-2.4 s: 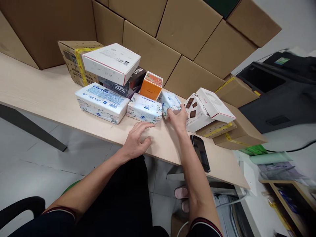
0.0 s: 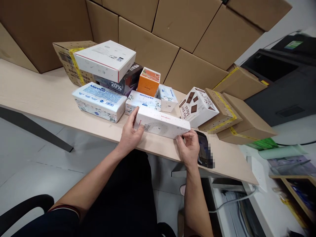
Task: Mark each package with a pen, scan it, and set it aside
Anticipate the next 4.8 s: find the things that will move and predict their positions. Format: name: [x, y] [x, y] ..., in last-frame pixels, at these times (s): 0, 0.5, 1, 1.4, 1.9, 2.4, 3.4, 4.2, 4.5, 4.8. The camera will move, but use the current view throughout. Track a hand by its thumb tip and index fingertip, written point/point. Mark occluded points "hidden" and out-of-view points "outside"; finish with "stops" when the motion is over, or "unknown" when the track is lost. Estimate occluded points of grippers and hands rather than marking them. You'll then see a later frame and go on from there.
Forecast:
white power bank box: [162, 123] [163, 124] [163, 127] [161, 133] [158, 133] [159, 134] [161, 127] [162, 119] [162, 120] [161, 122]
black and clear pen: [182, 122] [182, 122] [182, 122] [182, 122] [182, 122] [184, 126] [184, 116] [197, 108] [202, 122] [209, 121]
right hand: [179, 137]/[182, 136] [183, 137]/[192, 129] [184, 138]/[188, 127] [185, 137]/[185, 129] [187, 134]/[182, 133] [182, 128]/[182, 131] [179, 129]/[180, 130] [185, 127]/[187, 129] [189, 130]/[191, 131] [197, 126]/[193, 124]

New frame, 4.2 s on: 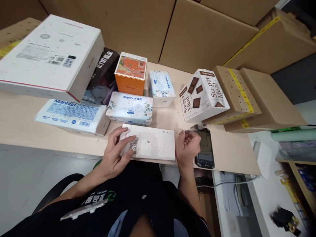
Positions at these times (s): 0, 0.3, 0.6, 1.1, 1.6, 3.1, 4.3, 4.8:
white power bank box: [148, 143] [148, 144] [146, 149] [144, 144] [144, 142] [146, 142] [138, 142] [137, 141]
black and clear pen: [195, 128] [199, 150] [207, 153] [186, 152] [177, 144] [179, 149] stops
black handheld scanner: [205, 149] [205, 149] [205, 149] [205, 149] [205, 149] [203, 142] [167, 148] [167, 149]
left hand: [131, 149]/[136, 138] [128, 151]/[133, 143] [142, 169]/[151, 167] [159, 151]/[161, 148] [158, 151]/[160, 148] [159, 158]/[160, 151] [157, 153]/[160, 138] [158, 151]/[158, 138]
right hand: [183, 133]/[186, 133] [187, 138]/[190, 136] [197, 135]/[193, 129] [171, 135]/[170, 134] [166, 134]/[165, 135] [191, 144]/[207, 139] [160, 158]/[179, 145] [161, 157]/[179, 145]

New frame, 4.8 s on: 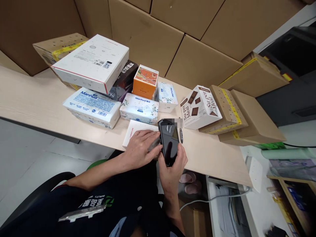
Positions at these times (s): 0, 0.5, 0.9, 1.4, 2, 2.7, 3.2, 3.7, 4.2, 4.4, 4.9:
white power bank box: [144, 134] [144, 134] [144, 133] [145, 134] [149, 138] [149, 141] [191, 94] [169, 90] stops
black handheld scanner: [169, 142] [170, 141] [169, 142] [170, 143] [208, 155] [212, 159] stops
white Super Meal chocolate box: [200, 107] [200, 107] [200, 107] [200, 107] [200, 107] [200, 107] [200, 107] [200, 107] [202, 110] [216, 122] [163, 140]
left hand: [160, 145]/[162, 134] [160, 146]/[163, 135] [160, 145]/[163, 134] [159, 144]/[162, 133] [159, 147]/[160, 142] [155, 151]/[158, 150] [154, 142]/[157, 143] [155, 141]/[156, 143] [154, 140]/[156, 141] [150, 135]/[151, 130] [130, 123]/[136, 122]
right hand: [162, 153]/[179, 143] [162, 153]/[179, 143] [162, 153]/[180, 143] [162, 153]/[181, 143] [198, 158]/[221, 157] [165, 162]/[167, 139] [192, 116]/[210, 105] [185, 101]/[199, 96] [204, 116]/[216, 110] [226, 140]/[247, 135] [191, 145]/[191, 132]

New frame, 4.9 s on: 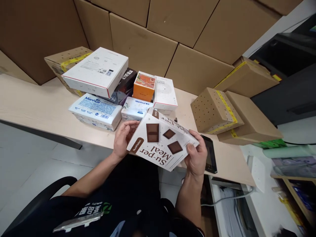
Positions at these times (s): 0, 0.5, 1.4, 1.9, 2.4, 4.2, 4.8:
black and clear pen: [176, 120] [176, 120] [176, 120] [176, 120] [176, 120] [201, 135] [192, 136]
white Super Meal chocolate box: [162, 140] [156, 149] [158, 147] [161, 158] [162, 146] [158, 140] [158, 140]
left hand: [130, 125]/[137, 123] [144, 131]/[144, 124] [144, 125]/[146, 124] [140, 119]/[145, 126] [132, 145]/[134, 130] unknown
right hand: [188, 143]/[189, 132] [186, 140]/[181, 135] [173, 165]/[180, 151] [173, 171]/[193, 147] [180, 162]/[188, 139] [202, 132]/[204, 134] [186, 131]/[188, 132]

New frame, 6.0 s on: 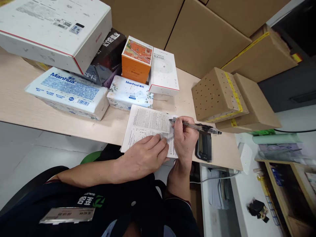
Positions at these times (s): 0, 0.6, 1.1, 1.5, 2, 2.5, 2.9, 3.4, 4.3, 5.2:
black and clear pen: [195, 126] [188, 117] [182, 121] stops
black handheld scanner: [204, 145] [204, 145] [206, 140] [204, 141] [196, 148] [180, 141] [179, 141] [180, 141] [206, 145] [208, 149]
left hand: [168, 156]/[167, 145] [170, 152]/[168, 143] [170, 152]/[168, 142] [170, 152]/[169, 143] [167, 146]/[174, 135] [165, 143]/[167, 129] [165, 143]/[166, 129] [166, 143]/[167, 128] [165, 144]/[167, 133] [136, 129]/[131, 130]
right hand: [178, 119]/[176, 122] [181, 121]/[183, 120] [193, 135]/[206, 134] [194, 142]/[210, 140] [180, 155]/[205, 148] [167, 149]/[191, 139] [167, 149]/[190, 140] [166, 149]/[191, 140] [193, 148]/[219, 146] [182, 142]/[170, 140]

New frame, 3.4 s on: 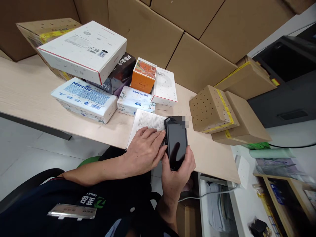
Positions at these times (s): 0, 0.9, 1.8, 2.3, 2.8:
black handheld scanner: [177, 142] [202, 151] [203, 156] stops
white Super Meal chocolate box: [153, 133] [154, 133] [155, 135] [177, 151] [209, 95]
left hand: [165, 146]/[166, 133] [164, 147]/[166, 138] [139, 132]/[133, 133] [151, 148]/[163, 128] [154, 141]/[161, 132]
right hand: [165, 153]/[188, 145] [190, 154]/[214, 154] [180, 148]/[169, 147] [183, 170]/[191, 155] [202, 112]/[221, 109]

